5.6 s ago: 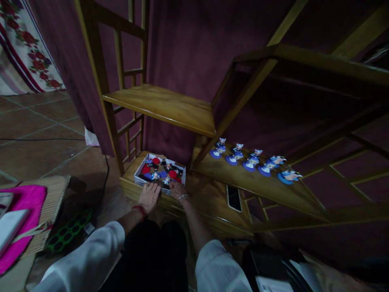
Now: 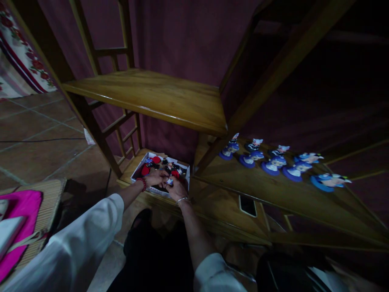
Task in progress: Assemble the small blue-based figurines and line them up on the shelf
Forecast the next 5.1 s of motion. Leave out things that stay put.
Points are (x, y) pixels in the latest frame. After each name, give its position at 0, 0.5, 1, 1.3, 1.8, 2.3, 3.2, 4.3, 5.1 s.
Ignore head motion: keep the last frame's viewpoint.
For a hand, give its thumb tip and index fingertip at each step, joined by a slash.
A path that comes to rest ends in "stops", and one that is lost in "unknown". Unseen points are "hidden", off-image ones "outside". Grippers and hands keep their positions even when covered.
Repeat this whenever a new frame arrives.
small white and blue figurine: (170, 182) (170, 181) (171, 181) (173, 181) (181, 194) (198, 220) (232, 261) (254, 268) (238, 252)
round purple-blue base: hidden hidden hidden (149, 164) (165, 189) (184, 229) (215, 274) (240, 281) (226, 262)
white figurine on light blue base: (328, 182) (328, 182) (328, 182) (328, 182) (328, 182) (328, 182) (328, 182) (337, 186) (332, 183)
left hand: (167, 179)/(169, 177) (150, 178)/(153, 174) (151, 178)/(151, 173) (156, 177)/(156, 173) (168, 191)/(170, 189) (187, 223)/(190, 222) (227, 263)/(224, 259) (264, 280)/(241, 255) (244, 256)/(229, 242)
right hand: (165, 184)/(168, 178) (166, 183)/(168, 179) (170, 183)/(170, 177) (173, 183)/(172, 176) (179, 196)/(180, 187) (196, 222)/(198, 211) (235, 273)/(232, 248) (340, 195)/(380, 188) (328, 188)/(342, 175)

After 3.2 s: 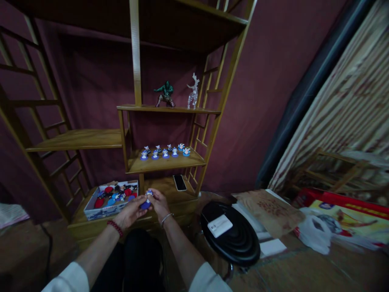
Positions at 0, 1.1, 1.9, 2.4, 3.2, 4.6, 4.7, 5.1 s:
small white and blue figurine: (149, 195) (163, 196) (160, 198) (162, 196) (155, 198) (121, 219) (118, 223) (110, 239)
round purple-blue base: (145, 206) (159, 204) (156, 205) (158, 204) (151, 208) (108, 228) (109, 232) (106, 243)
left hand: (148, 197)/(148, 198) (162, 194)/(161, 198) (160, 195)/(159, 199) (161, 193)/(161, 197) (155, 196)/(155, 201) (106, 237)/(110, 218) (107, 239)/(110, 221) (104, 250)/(105, 234)
right hand: (148, 195)/(148, 190) (185, 154)/(192, 147) (184, 154)/(186, 148) (186, 152)/(191, 146) (154, 196)/(152, 201) (122, 213)/(122, 208) (119, 218)/(120, 213) (111, 233)/(113, 226)

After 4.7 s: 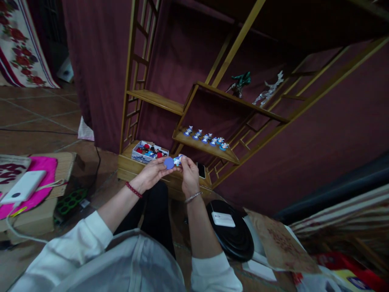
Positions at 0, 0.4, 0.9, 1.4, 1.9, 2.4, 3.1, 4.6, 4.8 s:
small white and blue figurine: (178, 161) (172, 166) (168, 170) (169, 168) (174, 169) (175, 168) (174, 168) (166, 167) (166, 167)
round purple-blue base: (169, 163) (165, 168) (165, 173) (165, 171) (170, 173) (170, 173) (169, 172) (164, 172) (163, 172)
left hand: (168, 166)/(170, 158) (164, 171)/(165, 164) (164, 171)/(166, 168) (162, 169)/(167, 168) (165, 172)/(170, 168) (167, 173)/(171, 169) (166, 173)/(170, 170) (161, 172)/(166, 170) (160, 172)/(165, 170)
right hand: (183, 157)/(179, 156) (177, 162)/(173, 161) (173, 165)/(170, 162) (175, 165)/(172, 160) (179, 166)/(178, 160) (176, 170)/(177, 162) (175, 168)/(176, 163) (165, 170)/(161, 165) (164, 169)/(161, 166)

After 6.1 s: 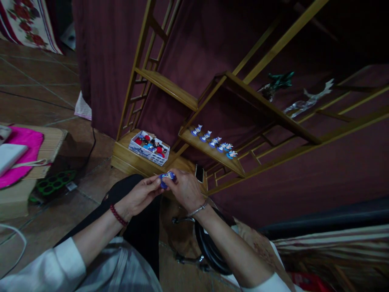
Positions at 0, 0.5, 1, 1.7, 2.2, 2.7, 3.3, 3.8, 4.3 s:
small white and blue figurine: (169, 176) (166, 176) (167, 176) (168, 174) (173, 167) (184, 159) (198, 154) (201, 144) (202, 134)
round purple-blue base: (165, 182) (163, 182) (163, 182) (164, 179) (169, 173) (181, 165) (195, 158) (198, 148) (201, 137)
left hand: (162, 182)/(167, 180) (160, 181)/(165, 182) (161, 181)/(166, 181) (161, 179)/(167, 176) (165, 173)/(170, 169) (176, 164)/(181, 161) (192, 155)/(193, 155) (195, 147)/(196, 145) (194, 146)/(201, 138)
right hand: (164, 178)/(168, 175) (164, 180)/(163, 173) (168, 179)/(161, 174) (168, 178)/(163, 172) (172, 176)/(171, 157) (182, 172)/(184, 153) (192, 160)/(195, 148) (196, 150)/(199, 138) (197, 140)/(202, 132)

